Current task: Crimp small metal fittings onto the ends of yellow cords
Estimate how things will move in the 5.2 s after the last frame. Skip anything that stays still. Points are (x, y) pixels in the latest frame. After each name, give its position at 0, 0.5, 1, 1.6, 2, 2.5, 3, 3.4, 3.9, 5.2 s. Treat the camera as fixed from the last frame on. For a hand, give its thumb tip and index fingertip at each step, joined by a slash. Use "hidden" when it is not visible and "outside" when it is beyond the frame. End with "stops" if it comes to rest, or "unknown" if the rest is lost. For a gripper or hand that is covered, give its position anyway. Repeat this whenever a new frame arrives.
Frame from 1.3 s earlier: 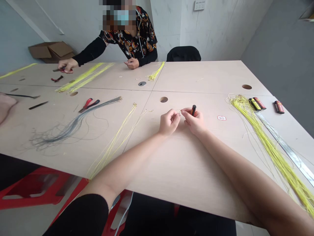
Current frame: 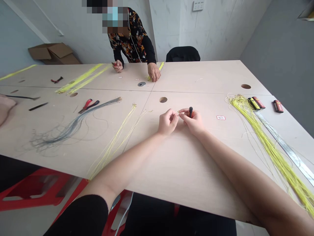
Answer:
orange and black lighter: (190, 113) (190, 113) (189, 113) (190, 114) (190, 113) (185, 118) (184, 119) (184, 118) (183, 118) (189, 112)
right hand: (179, 114)/(179, 114) (180, 113)/(180, 115) (181, 113)/(180, 115) (180, 115)/(180, 116) (181, 114)/(181, 115) (181, 113)/(186, 122) (180, 113)/(185, 121) (180, 115)/(184, 122) (179, 115)/(184, 121) (181, 112)/(185, 118)

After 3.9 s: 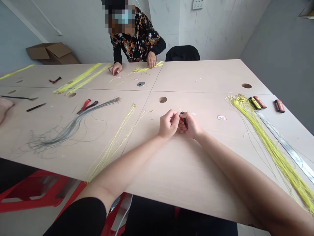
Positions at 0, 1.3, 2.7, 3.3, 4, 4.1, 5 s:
orange and black lighter: (184, 119) (189, 113) (192, 114) (191, 115) (192, 114) (192, 114) (190, 116)
right hand: (180, 116)/(184, 121) (181, 112)/(185, 118) (182, 111)/(180, 114) (181, 114)/(181, 116) (183, 115)/(182, 113) (183, 115)/(181, 112) (180, 114)/(179, 114)

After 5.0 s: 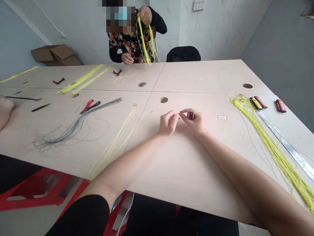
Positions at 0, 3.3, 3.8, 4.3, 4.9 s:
orange and black lighter: (191, 116) (273, 88) (252, 93) (210, 106) (203, 107)
thin yellow cord: (134, 128) (134, 128) (134, 128) (134, 128) (143, 120)
left hand: (178, 114)/(178, 121) (173, 118)/(174, 118) (174, 118)/(175, 119) (173, 118)/(175, 118) (149, 113)/(145, 112)
right hand: (181, 114)/(180, 114) (262, 93)/(262, 93) (246, 98)/(250, 100) (198, 104)/(198, 106) (193, 111)/(191, 112)

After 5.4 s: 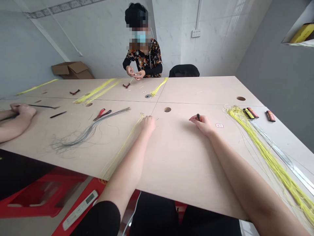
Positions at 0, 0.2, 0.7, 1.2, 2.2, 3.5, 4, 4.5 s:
orange and black lighter: (198, 117) (197, 118) (196, 119) (196, 119) (194, 120) (191, 124) (191, 124) (188, 124)
thin yellow cord: (155, 121) (158, 119) (156, 117) (157, 115) (157, 114) (179, 124) stops
left hand: (151, 122)/(151, 120) (153, 118)/(154, 117) (152, 117)/(154, 114) (154, 115)/(156, 114) (156, 116)/(157, 112) (177, 124)/(180, 123) stops
right hand: (191, 120)/(190, 121) (190, 120)/(189, 122) (190, 121)/(189, 123) (190, 122)/(189, 123) (189, 123)/(188, 124) (186, 127)/(185, 128) (183, 126)/(185, 128) (181, 126)/(186, 129)

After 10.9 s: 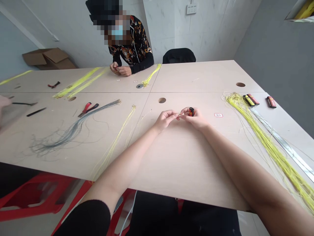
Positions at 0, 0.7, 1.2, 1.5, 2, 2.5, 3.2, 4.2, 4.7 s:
orange and black lighter: (190, 112) (189, 112) (188, 112) (188, 112) (191, 110) (188, 112) (190, 112) (185, 112) (180, 115)
right hand: (180, 116)/(181, 116) (180, 116)/(182, 118) (181, 116)/(181, 118) (181, 115)/(182, 117) (181, 113)/(182, 114) (179, 115)/(180, 118) (180, 114)/(181, 117) (179, 119)/(185, 118) (177, 122)/(183, 120)

